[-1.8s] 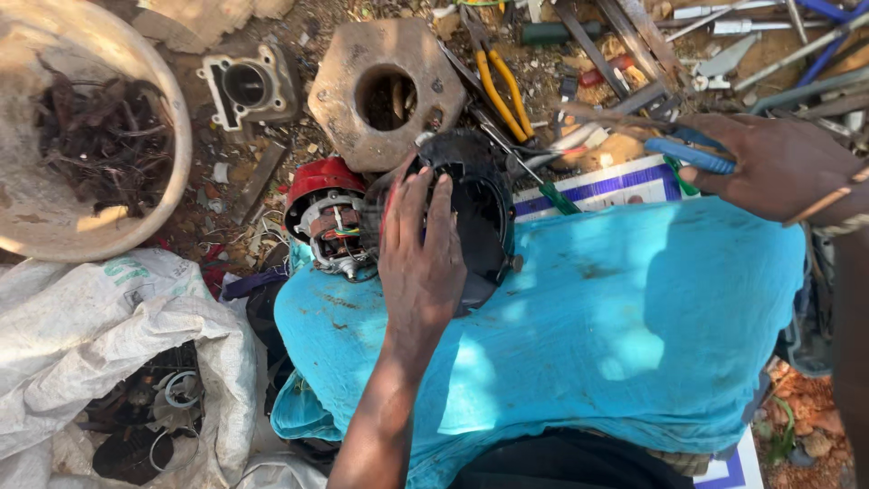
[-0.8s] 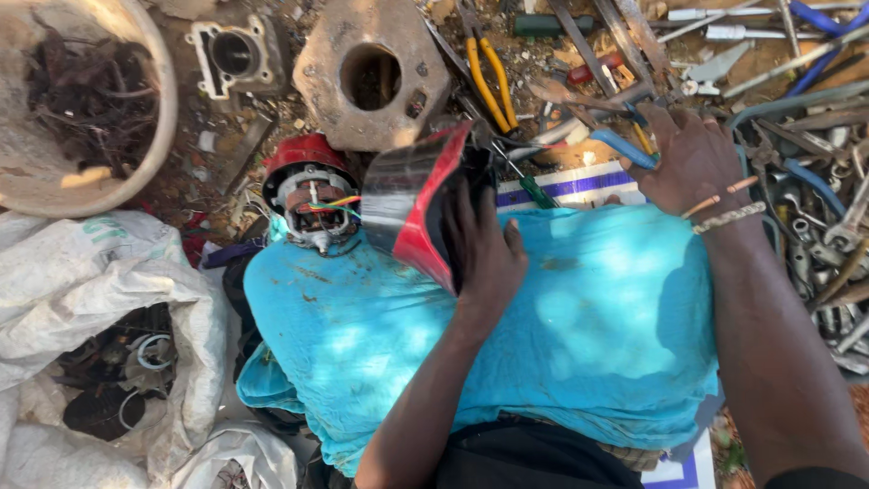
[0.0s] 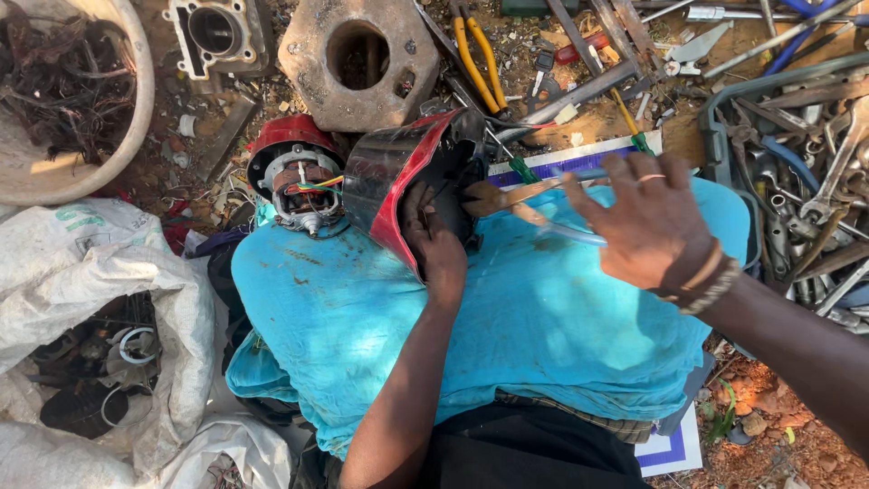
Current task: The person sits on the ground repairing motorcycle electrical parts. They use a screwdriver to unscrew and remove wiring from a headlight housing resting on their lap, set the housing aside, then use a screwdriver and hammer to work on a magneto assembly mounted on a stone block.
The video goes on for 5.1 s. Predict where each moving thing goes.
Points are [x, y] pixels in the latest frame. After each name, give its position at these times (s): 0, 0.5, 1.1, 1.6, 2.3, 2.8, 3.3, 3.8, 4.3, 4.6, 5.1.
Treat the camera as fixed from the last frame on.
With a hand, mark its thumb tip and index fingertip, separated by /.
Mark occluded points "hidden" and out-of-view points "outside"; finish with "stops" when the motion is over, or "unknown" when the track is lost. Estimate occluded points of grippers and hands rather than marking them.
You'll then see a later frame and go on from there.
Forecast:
black and red plastic housing: [410, 190] [411, 190] [413, 193] [415, 194] [415, 194] [414, 186] [479, 202] [518, 225] hidden hidden hidden
blue-handled metal snips: [527, 204] [499, 200] [660, 153] [719, 106] [721, 96] [633, 79] [600, 55] stops
electric motor with coloured wires: [307, 190] [307, 190] [307, 190] [307, 190] [307, 190] [307, 190] [307, 190] [307, 190] [336, 156] [358, 144] [383, 170]
red plastic motor cap: [292, 140] [292, 140] [292, 140] [292, 140] [292, 140] [292, 140] [292, 140] [292, 140] [306, 125] [325, 109] [349, 116]
left hand: [428, 207]/[422, 183] [433, 207]/[431, 183] [513, 225]/[507, 204] [543, 339]/[571, 338] [145, 206]/[92, 184] [406, 229]/[359, 183] [370, 253]/[346, 191] [423, 277]/[401, 214] [360, 152]/[301, 118] [341, 117]/[288, 111] [363, 127]/[315, 117]
right hand: [611, 228]/[570, 178] [572, 209]/[532, 176] [719, 191]/[711, 132] [740, 78]/[727, 74] [744, 53]/[714, 61] [608, 81]/[613, 86] [614, 141]/[610, 100] [561, 240]/[596, 184] unknown

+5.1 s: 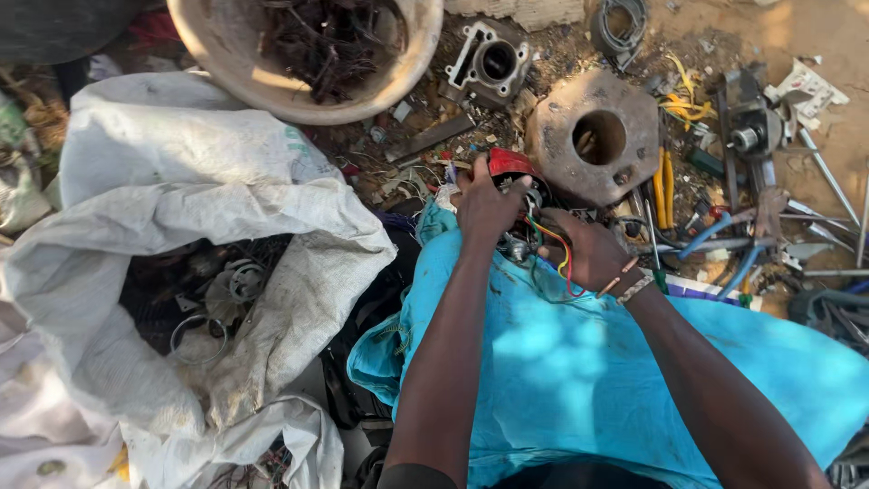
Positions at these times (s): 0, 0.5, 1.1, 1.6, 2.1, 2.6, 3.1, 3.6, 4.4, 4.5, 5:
electric motor with coloured wires: [519, 224] [515, 217] [588, 160] [595, 179] [619, 158] [621, 187] [611, 186] stops
red plastic motor cap: [511, 168] [509, 170] [589, 97] [585, 120] [655, 86] [652, 147] stops
steel-shaft screwdriver with green handle: [657, 269] [657, 269] [657, 269] [657, 269] [657, 269] [657, 269] [657, 269] [691, 235] [675, 244] stops
small hammer: hidden hidden hidden hidden hidden [587, 252] [587, 252] [587, 252] [584, 255] [581, 257] [617, 251]
small white plastic coupler: hidden hidden hidden hidden [678, 75] [674, 155] stops
left hand: [529, 184]/[482, 155] [500, 174]/[487, 154] [574, 113]/[543, 78] [585, 100]/[529, 78] [618, 135]/[588, 102] [615, 201]/[616, 134] [574, 310]/[547, 297] [574, 261]/[580, 231] [551, 327]/[550, 308] [555, 326]/[550, 309] [572, 319]/[556, 306]
right hand: [543, 255]/[546, 215] [512, 244]/[526, 257] [598, 171]/[580, 162] [608, 207]/[612, 161] [630, 173]/[623, 138] [686, 252]/[702, 242] [653, 232]/[660, 235] [638, 240]/[654, 236] [587, 284]/[594, 280] [578, 303]/[586, 297] [722, 310]/[730, 299]

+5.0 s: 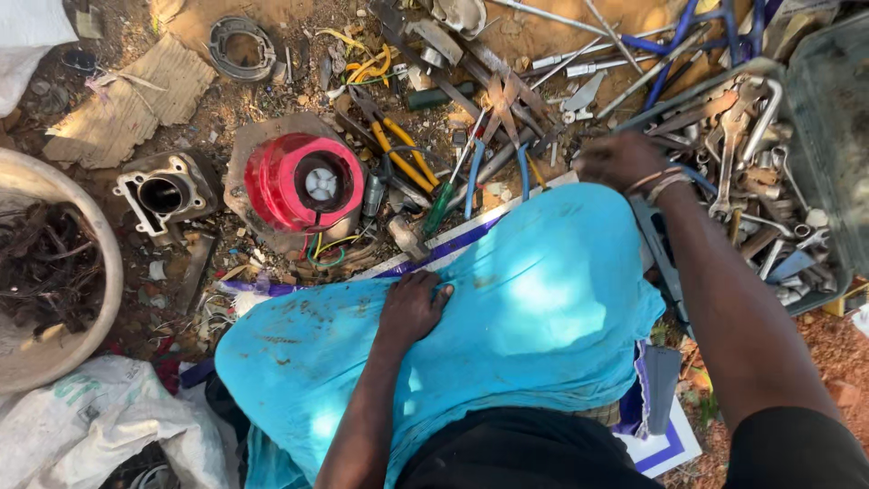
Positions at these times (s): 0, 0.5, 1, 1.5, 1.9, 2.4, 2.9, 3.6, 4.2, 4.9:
red plastic motor cap: [304, 182] [304, 182] [319, 165] [321, 154] [321, 156] [324, 158] [319, 145] [321, 151] [318, 154] [308, 145]
yellow-shaft screwdriver with green handle: [535, 168] [600, 159] [409, 213] [381, 184] [394, 171] [400, 209] [372, 221] [393, 177] [384, 184] [350, 184]
small white plastic coupler: [320, 183] [320, 183] [320, 183] [320, 183] [320, 183] [320, 183] [310, 149] [291, 153] [282, 152] hidden
left hand: [450, 287]/[438, 279] [441, 277]/[432, 268] [367, 199]/[288, 121] [370, 192]/[285, 117] [371, 191]/[288, 120] [371, 197]/[296, 122] [359, 176]/[266, 114] [366, 192]/[277, 116] [367, 190]/[279, 124] [363, 185]/[264, 122]
right hand: [575, 176]/[578, 157] [606, 179]/[599, 154] [461, 233]/[453, 203] [435, 187]/[427, 166] [448, 177]/[451, 162] [445, 233]/[440, 203] [392, 253]/[399, 222] [437, 190]/[429, 168] [429, 201]/[418, 178] [372, 223]/[380, 194]

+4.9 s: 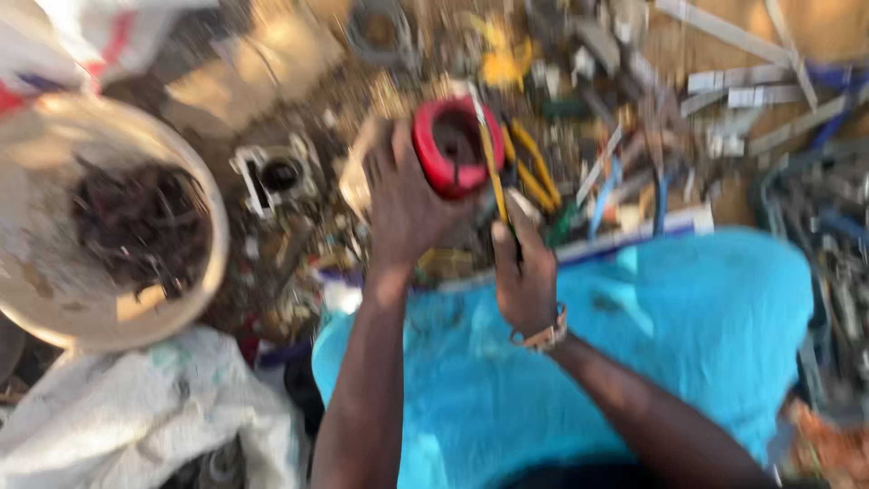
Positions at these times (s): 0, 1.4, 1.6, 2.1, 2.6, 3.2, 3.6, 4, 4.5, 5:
red plastic motor cap: [456, 144] [419, 286] [459, 253] [570, 271] outside hidden hidden hidden hidden hidden
yellow-shaft screwdriver with green handle: [498, 193] hidden [551, 145] stops
left hand: [486, 189]/[406, 111] [366, 322]/[404, 255] [397, 273]/[449, 227] [489, 276]/[566, 241] [597, 210]/[584, 203] [616, 201]/[617, 211] [657, 208]/[655, 210] [525, 228]/[517, 203] [457, 192]/[397, 143] [458, 188]/[392, 146]
right hand: [498, 234]/[509, 203] [768, 84]/[778, 45] [802, 58]/[819, 33] [649, 264]/[681, 208] outside outside [842, 420]/[839, 404] [726, 302]/[731, 285] [462, 146]/[465, 101] [419, 387]/[426, 300]

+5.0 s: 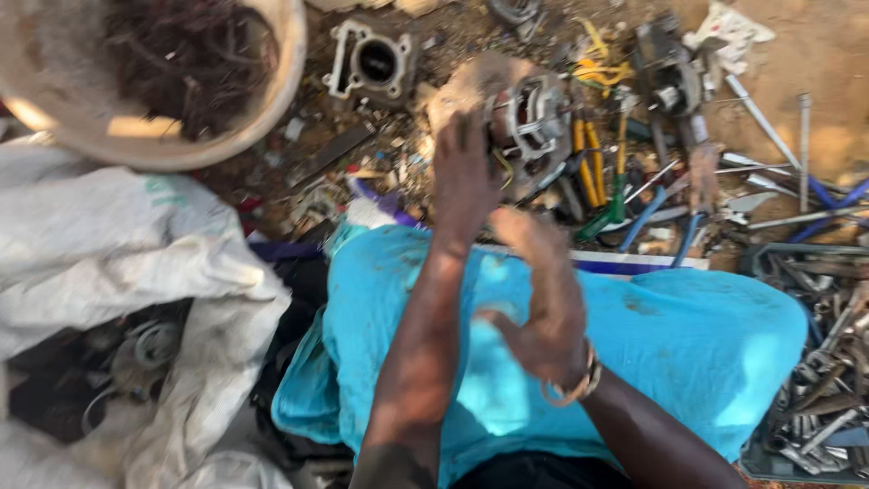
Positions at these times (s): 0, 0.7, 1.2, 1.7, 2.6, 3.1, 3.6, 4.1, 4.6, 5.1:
electric motor with coloured wires: [525, 122] [514, 124] [535, 120] [516, 111] [512, 145] [511, 144] [511, 145] [523, 143] stops
yellow-shaft screwdriver with green handle: [621, 163] [621, 163] [621, 163] [621, 163] [621, 163] [606, 181] [612, 181] [626, 202] [609, 184] [619, 176]
left hand: [510, 170]/[476, 102] [501, 177]/[489, 173] [505, 164]/[498, 153] [485, 139]/[485, 119] [460, 161]/[452, 152] [483, 143]/[461, 120] [518, 182]/[490, 110] [532, 168]/[506, 105] [536, 186]/[530, 118] [533, 183]/[528, 115]
right hand: [481, 301]/[522, 217] [503, 150]/[542, 81] [539, 135]/[579, 91] [517, 188]/[540, 132] [555, 160]/[580, 109] [579, 226]/[611, 206] [606, 210]/[614, 206] [658, 241]/[663, 229] [626, 227]/[638, 203] [645, 218]/[652, 191]

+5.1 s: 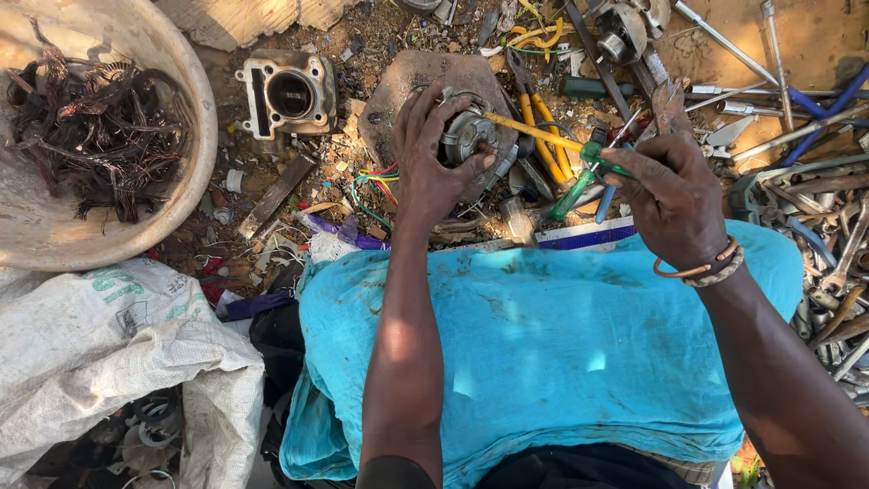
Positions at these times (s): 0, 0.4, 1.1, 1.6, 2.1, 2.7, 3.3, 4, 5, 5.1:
electric motor with coloured wires: [466, 134] [469, 135] [470, 130] [476, 130] [473, 124] [480, 133] [467, 119] [480, 123] [474, 120] [473, 120]
yellow-shaft screwdriver with green handle: [570, 145] [572, 142] [546, 154] [531, 134] [523, 145] [521, 130] [534, 150] [511, 134] [518, 140] [518, 142]
left hand: [490, 168]/[464, 100] [495, 170]/[472, 103] [505, 156]/[442, 83] [502, 161]/[452, 93] [500, 145]/[446, 86] [508, 165]/[453, 103] [506, 138]/[431, 84] [515, 157]/[446, 85] [519, 149]/[440, 90] [523, 144]/[437, 89]
right hand: [611, 181]/[610, 152] [615, 177]/[615, 151] [591, 168]/[582, 144] [599, 187]/[585, 131] [571, 159]/[548, 126] [583, 163]/[584, 135] [572, 160]/[575, 145] [572, 154]/[588, 159] [578, 162]/[585, 152] [578, 164]/[586, 157]

